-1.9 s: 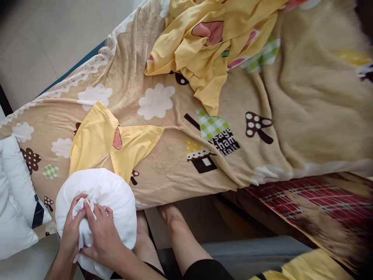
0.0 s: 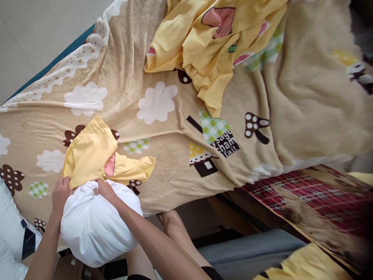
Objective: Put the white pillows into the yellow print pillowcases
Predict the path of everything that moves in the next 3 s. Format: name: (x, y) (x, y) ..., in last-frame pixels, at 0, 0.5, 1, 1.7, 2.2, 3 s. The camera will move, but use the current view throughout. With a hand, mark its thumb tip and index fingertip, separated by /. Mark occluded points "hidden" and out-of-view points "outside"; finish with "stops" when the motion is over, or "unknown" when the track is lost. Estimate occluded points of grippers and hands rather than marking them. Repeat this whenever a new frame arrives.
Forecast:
white pillow: (100, 222) (119, 210) (121, 195) (138, 203) (146, 206) (143, 239)
yellow rabbit print pillowcase: (96, 158) (95, 150) (103, 146) (110, 166) (110, 184) (146, 193)
left hand: (70, 188)/(71, 183) (104, 253)/(106, 255) (88, 204)/(89, 201) (104, 216)/(100, 213) (115, 213)/(122, 218) (108, 211)/(111, 211)
right hand: (97, 190)/(95, 184) (106, 169)/(97, 164) (103, 166)/(99, 165) (116, 177)/(113, 179) (113, 171)/(110, 169) (160, 232)/(161, 226)

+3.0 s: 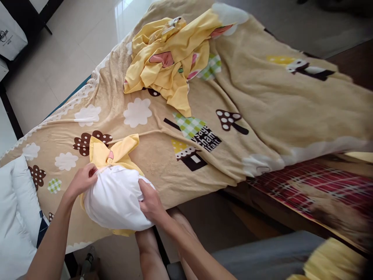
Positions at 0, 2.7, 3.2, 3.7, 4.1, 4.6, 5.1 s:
white pillow: (119, 198) hidden (99, 171) (93, 172) (107, 167) (98, 167) (110, 191)
yellow rabbit print pillowcase: (111, 154) (81, 156) (87, 164) (86, 161) (101, 158) (93, 168) (106, 176)
left hand: (95, 174)/(97, 175) (78, 171)/(79, 166) unknown

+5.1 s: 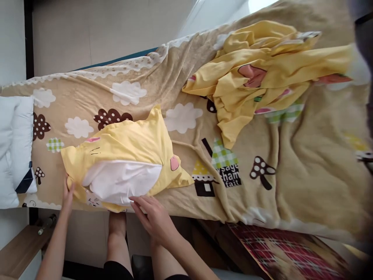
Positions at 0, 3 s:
white pillow: (121, 173) (101, 163)
yellow rabbit print pillowcase: (124, 158) (102, 151)
left hand: (72, 179)/(66, 174) (51, 179)/(47, 181)
right hand: (133, 201)/(128, 200) (155, 165)/(146, 163)

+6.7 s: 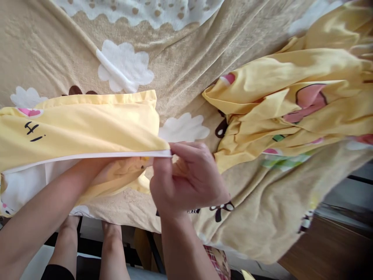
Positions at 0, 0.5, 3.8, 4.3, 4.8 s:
white pillow: hidden (61, 168) hidden (76, 189) (68, 198)
yellow rabbit print pillowcase: (82, 140) (78, 143) hidden (84, 180) (73, 177)
right hand: (156, 149)/(147, 154) (141, 119)/(150, 104) unknown

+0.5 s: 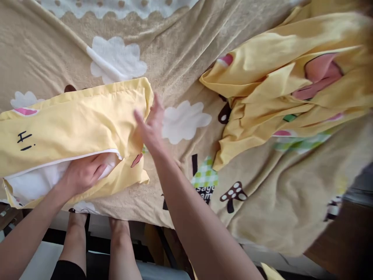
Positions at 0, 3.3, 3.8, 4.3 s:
white pillow: (61, 165) hidden (80, 186) (71, 194)
yellow rabbit print pillowcase: (76, 140) hidden (87, 177) (75, 174)

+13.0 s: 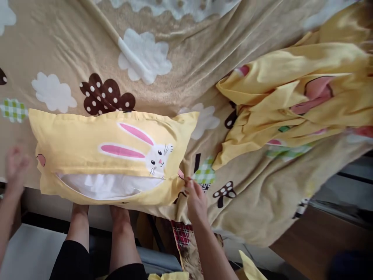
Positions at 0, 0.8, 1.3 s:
white pillow: (110, 176) (113, 142) (115, 115)
yellow rabbit print pillowcase: (111, 158) (113, 134) (115, 115)

